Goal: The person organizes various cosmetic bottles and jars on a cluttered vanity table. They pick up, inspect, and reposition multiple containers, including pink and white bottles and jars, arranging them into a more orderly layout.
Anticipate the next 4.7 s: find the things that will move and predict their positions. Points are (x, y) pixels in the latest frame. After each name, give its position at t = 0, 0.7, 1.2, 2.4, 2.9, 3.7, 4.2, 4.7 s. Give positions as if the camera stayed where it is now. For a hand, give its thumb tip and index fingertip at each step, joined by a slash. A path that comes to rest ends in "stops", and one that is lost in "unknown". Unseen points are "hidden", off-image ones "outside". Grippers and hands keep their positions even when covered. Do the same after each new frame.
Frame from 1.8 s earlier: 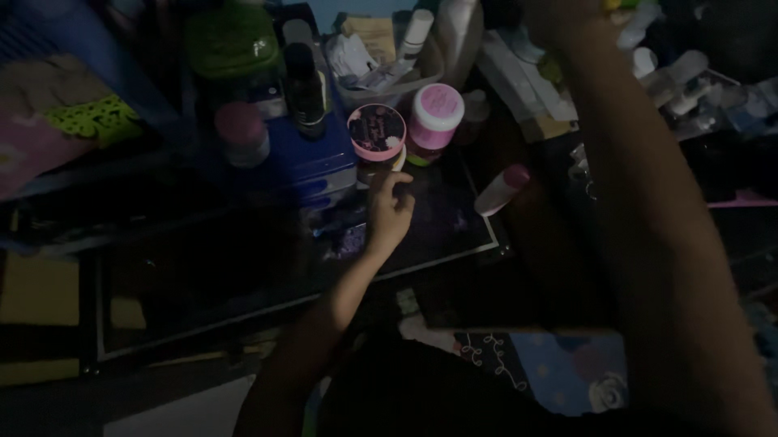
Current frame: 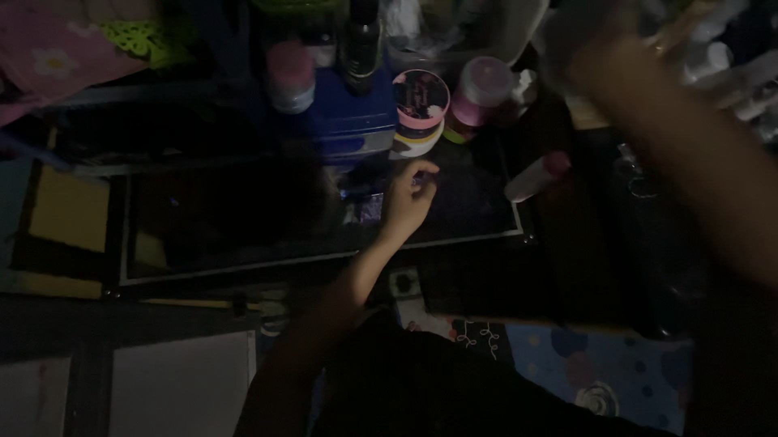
dark-lidded bottle with teal label: (569, 42) (500, 172) (476, 171) (526, 145) (532, 126) (528, 121) (525, 119) (518, 124)
white bottle with pink cap: (536, 177) (536, 177) (536, 177) (554, 170) (554, 167) (551, 150) (549, 144) (539, 148)
left hand: (431, 181)/(435, 169) (421, 195)/(420, 178) (449, 204)/(444, 167) (513, 171)/(506, 126) (509, 152)/(506, 115) (506, 145)/(503, 121) (513, 142)/(508, 128) (493, 162)/(490, 153)
right hand: (560, 69)/(574, 42) (463, 176)/(467, 162) (513, 182)/(510, 141) (517, 199)/(541, 188) (523, 194)/(544, 187) (523, 172)/(539, 178) (520, 168)/(534, 178) (520, 189)/(529, 193)

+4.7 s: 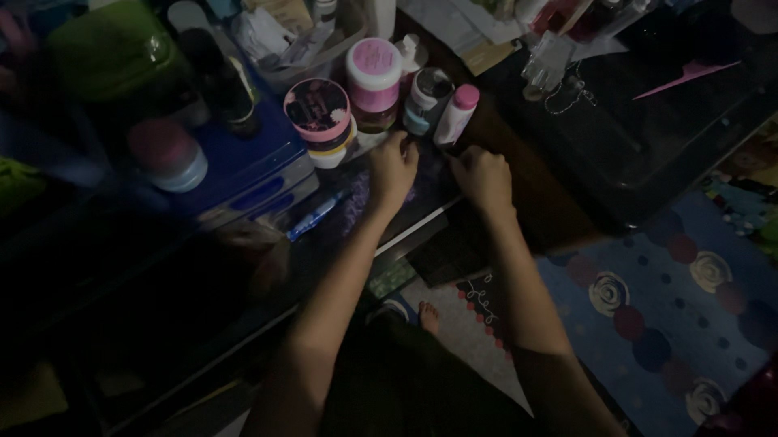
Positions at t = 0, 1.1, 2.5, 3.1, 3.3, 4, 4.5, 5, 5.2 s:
feather duster with blue handle: (258, 252) (256, 292) (237, 307) (191, 377) (226, 313) (208, 404) (205, 337) (178, 353) (196, 345)
left hand: (416, 144)/(410, 137) (318, 269)/(307, 253) (140, 388)/(126, 381) (90, 400)/(75, 392) (93, 386)/(80, 374) (111, 383)/(100, 376) (167, 340)/(153, 330) (230, 307)/(214, 293) (252, 279)/(236, 260)
right hand: (452, 158)/(463, 158) (343, 260)/(322, 245) (315, 301)/(314, 297) (283, 349)/(284, 342) (320, 301)/(310, 295) (312, 344)/(294, 337) (307, 294)/(285, 276) (292, 271)/(274, 256) (364, 209)/(337, 190)

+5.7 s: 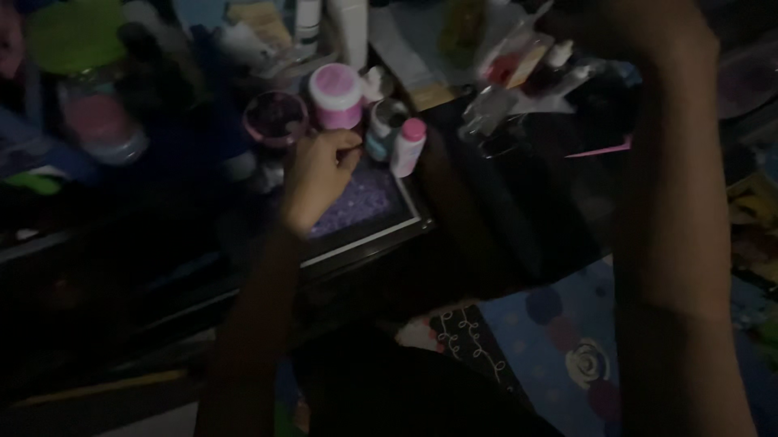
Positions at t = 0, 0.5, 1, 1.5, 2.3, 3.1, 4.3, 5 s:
clear bottle of pink liquid: (515, 56) (515, 56) (515, 56) (527, 49) (339, 149) (270, 179) (287, 177) (253, 175)
left hand: (360, 151)/(363, 139) (482, 33)/(488, 23) (455, 74)/(454, 59) (363, 85)/(363, 73) (297, 153)/(298, 140) (271, 203)/(273, 195) (283, 199)/(282, 205) unknown
right hand: (547, 17)/(559, 5) (612, 15)/outside (548, 21)/(573, 0) (489, 64)/(500, 47) (357, 127)/(347, 102) (283, 177)/(258, 156) (303, 193)/(303, 181) (271, 88)/(270, 80)

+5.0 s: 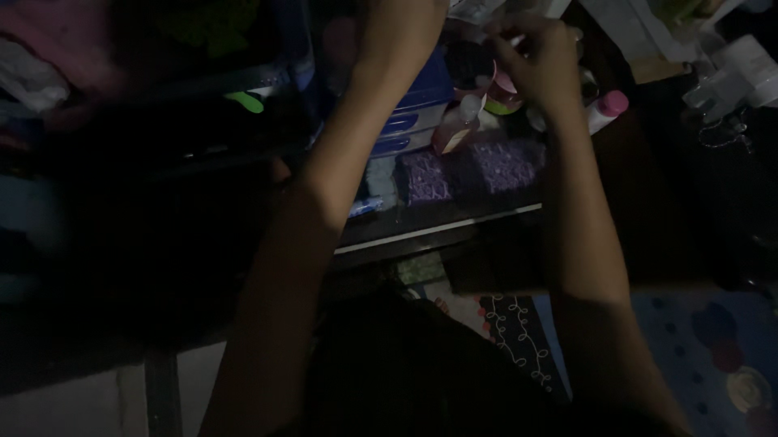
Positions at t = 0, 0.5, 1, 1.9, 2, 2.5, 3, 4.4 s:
clear bottle of pink liquid: (456, 127) (456, 127) (456, 127) (456, 127) (456, 127) (474, 146) (473, 146) (480, 148)
clear bottle with pale yellow label: hidden (427, 8) (435, 27) (500, 162) (496, 164) (500, 146) (494, 137) (495, 134)
right hand: (494, 38)/(494, 28) (424, 24)/outside (447, 25)/outside (509, 177)/(513, 143) (504, 178)/(507, 147) (499, 159)/(509, 128) (490, 151)/(503, 121) (494, 152)/(501, 129)

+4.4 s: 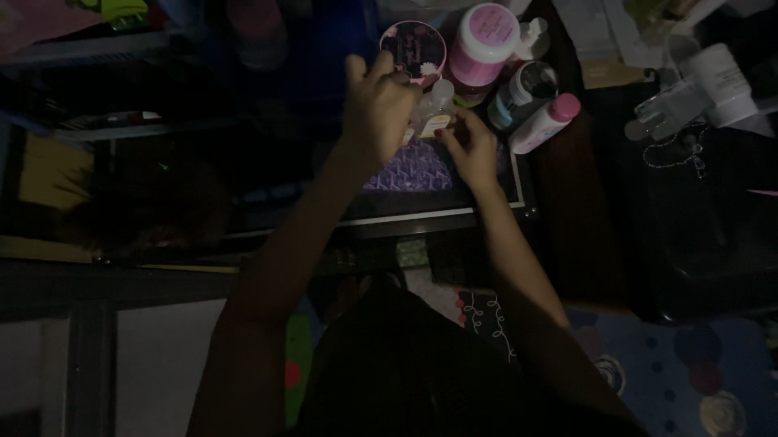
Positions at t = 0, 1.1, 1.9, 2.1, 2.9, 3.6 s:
clear bottle of pink liquid: (410, 121) (406, 133) (405, 141) (406, 139) (402, 142) (403, 133)
clear bottle with pale yellow label: (435, 112) (420, 105) (399, 103) stops
dark bottle with black cap: hidden hidden (370, 128) (371, 129) (451, 177) (442, 120)
left hand: (418, 96)/(414, 95) (416, 125)/(416, 105) (381, 152)/(358, 122) (381, 152)/(358, 123) (448, 195)/(438, 160) (408, 152)/(382, 111)
right hand: (442, 133)/(451, 109) (432, 133)/(427, 101) (413, 156)/(424, 110) (413, 159)/(424, 111) (459, 208)/(451, 179) (437, 146)/(447, 119)

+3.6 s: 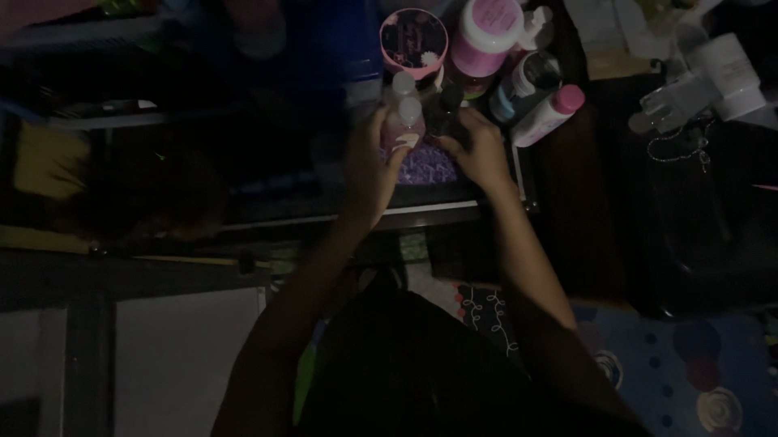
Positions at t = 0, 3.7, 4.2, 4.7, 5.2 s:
clear bottle of pink liquid: (405, 126) hidden (424, 106) stops
dark bottle with black cap: (445, 114) hidden hidden hidden (450, 76)
small bright yellow bottle: hidden outside (608, 5) (505, 62) (411, 143)
small white bottle with clear cap: hidden outside outside (611, 55) (480, 122)
left hand: (409, 146)/(383, 104) outside unknown
right hand: (439, 140)/(450, 113) outside unknown

